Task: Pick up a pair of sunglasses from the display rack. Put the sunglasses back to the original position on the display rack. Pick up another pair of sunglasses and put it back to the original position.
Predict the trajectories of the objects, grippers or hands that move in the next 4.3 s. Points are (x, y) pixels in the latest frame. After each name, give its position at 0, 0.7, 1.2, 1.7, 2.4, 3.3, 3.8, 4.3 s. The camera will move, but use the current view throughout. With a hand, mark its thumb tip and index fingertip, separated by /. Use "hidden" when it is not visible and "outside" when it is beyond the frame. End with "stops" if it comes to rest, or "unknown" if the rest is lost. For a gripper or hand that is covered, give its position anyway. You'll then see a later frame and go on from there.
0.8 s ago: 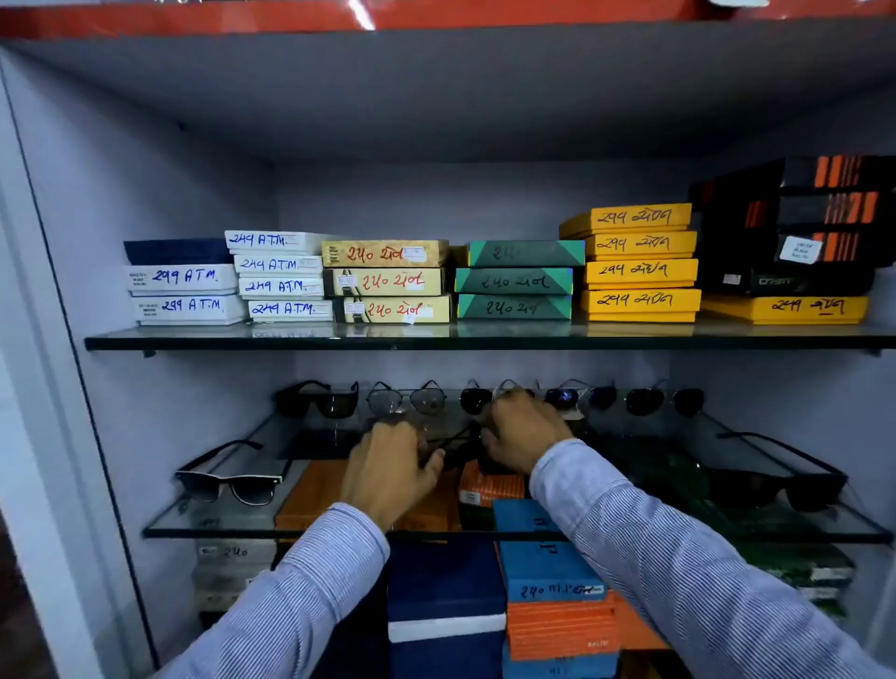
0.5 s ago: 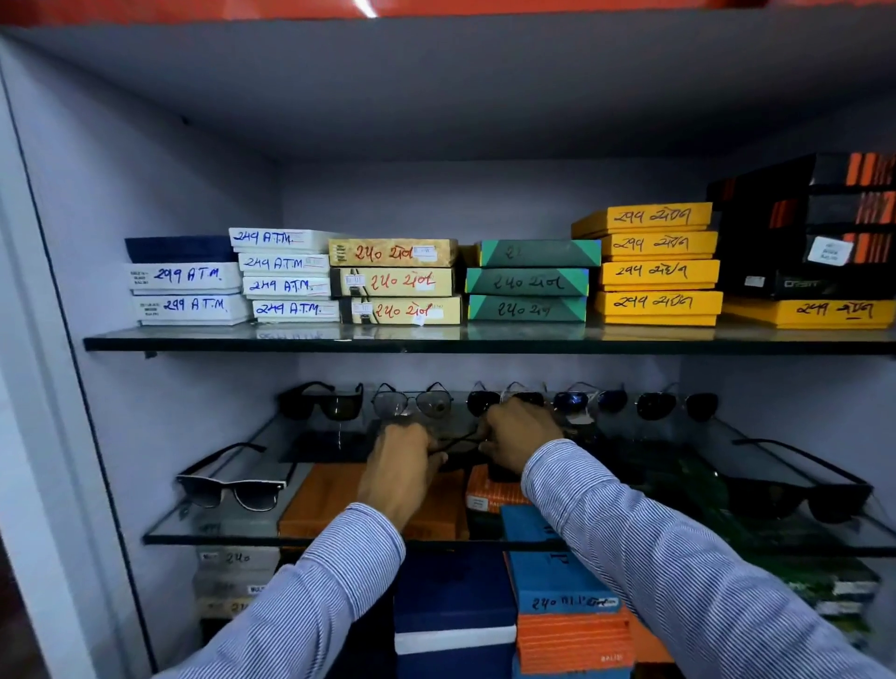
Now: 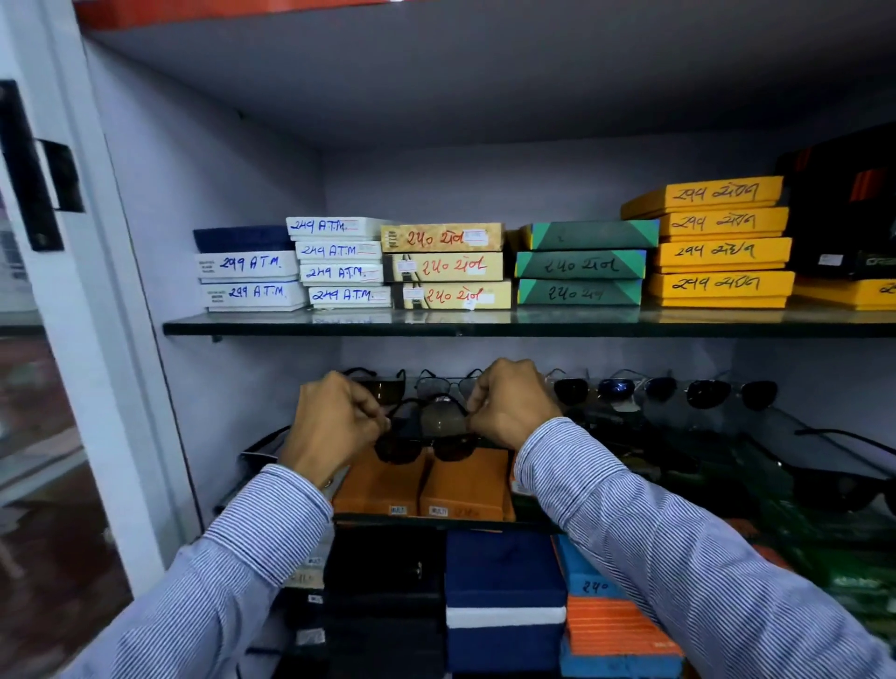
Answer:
dark sunglasses with rounded lenses: (426, 447) (414, 470) (404, 471) stops
brown-tinted sunglasses: hidden (592, 435) (567, 444) (587, 440) (536, 469) (557, 476) hidden hidden
black sunglasses: hidden hidden hidden hidden hidden (626, 424) (676, 399) (678, 448)
left hand: (384, 424)/(383, 423) (387, 444)/(370, 443) (540, 443)/(536, 439) (557, 440)/(558, 440) (486, 441)/(479, 436) (589, 416)/(592, 408) (652, 395)/(635, 395) (623, 426)/(614, 415)
right hand: (473, 415)/(470, 412) (457, 442)/(466, 439) (614, 451)/(596, 435) (618, 426)/(604, 415) (583, 441)/(590, 435) (668, 436)/(656, 418) (710, 404)/(693, 387) (737, 418)/(728, 414)

